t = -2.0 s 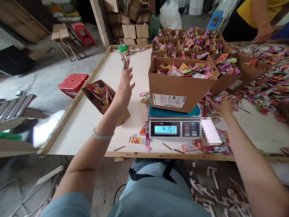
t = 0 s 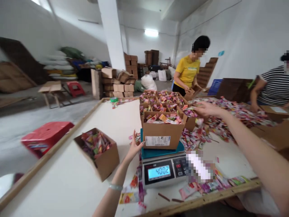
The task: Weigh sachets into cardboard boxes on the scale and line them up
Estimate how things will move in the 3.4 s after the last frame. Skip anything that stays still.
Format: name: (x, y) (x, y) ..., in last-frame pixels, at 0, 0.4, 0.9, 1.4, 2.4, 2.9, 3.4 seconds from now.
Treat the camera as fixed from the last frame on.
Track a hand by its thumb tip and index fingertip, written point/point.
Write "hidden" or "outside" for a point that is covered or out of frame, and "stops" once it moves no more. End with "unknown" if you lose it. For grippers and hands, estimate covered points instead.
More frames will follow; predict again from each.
cardboard box of sachets: (163, 130) (145, 133) (104, 140) (101, 131) stops
cardboard box of sachets: hidden hidden (145, 118) (146, 120) (157, 126) stops
left hand: (146, 140)/(135, 129) (130, 142)/(135, 137) (100, 183)/(53, 198) (99, 163)/(67, 164) (146, 140)/(152, 154) (131, 119)/(131, 118) (136, 118)/(132, 111)
right hand: (191, 108)/(193, 106) (153, 119)/(155, 121) (111, 128)/(113, 130) (135, 120)/(141, 117) (158, 135)/(160, 134) (175, 131)/(173, 114) (194, 127)/(197, 124)

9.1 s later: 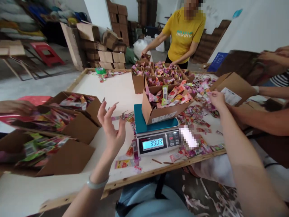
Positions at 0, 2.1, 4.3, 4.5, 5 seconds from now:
cardboard box of sachets: (166, 104) (56, 123) (61, 119) stops
left hand: (123, 118)/(117, 106) (78, 163)/(80, 159) (132, 114)/(131, 111) (131, 116)/(129, 113) (130, 119)/(127, 115)
right hand: (206, 92)/(206, 95) (60, 116)/(71, 117) (199, 95)/(196, 96) (200, 96)/(195, 99) (208, 103)/(201, 101)

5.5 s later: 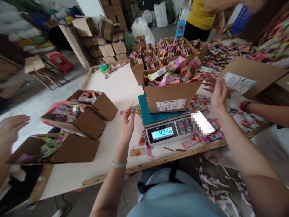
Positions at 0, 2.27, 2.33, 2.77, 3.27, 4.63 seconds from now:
cardboard box of sachets: (173, 89) (55, 151) (63, 148) (64, 137) (65, 119) (7, 135)
cardboard box of sachets: (251, 77) (251, 77) (251, 77) (251, 77) (251, 77) (172, 91)
left hand: (133, 112)/(132, 109) (45, 165)/(51, 154) (49, 162)/(53, 154) (90, 139)/(68, 145) (82, 117)/(72, 123) (140, 88)/(132, 69)
right hand: (217, 79)/(210, 79) (94, 148)/(93, 134) (102, 151)/(99, 134) (195, 113)/(196, 99) (228, 66)/(234, 50) outside

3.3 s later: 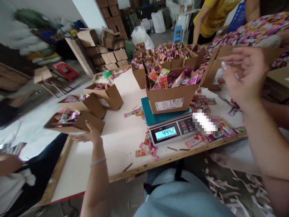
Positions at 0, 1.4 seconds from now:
cardboard box of sachets: (76, 122) (36, 135)
left hand: (91, 120)/(81, 127) (144, 90)/(136, 74)
right hand: (222, 68)/(226, 53) (202, 7)/(204, 1)

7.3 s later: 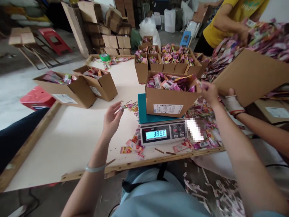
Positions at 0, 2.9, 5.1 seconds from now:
left hand: (123, 109)/(121, 103) (113, 113)/(92, 97) unknown

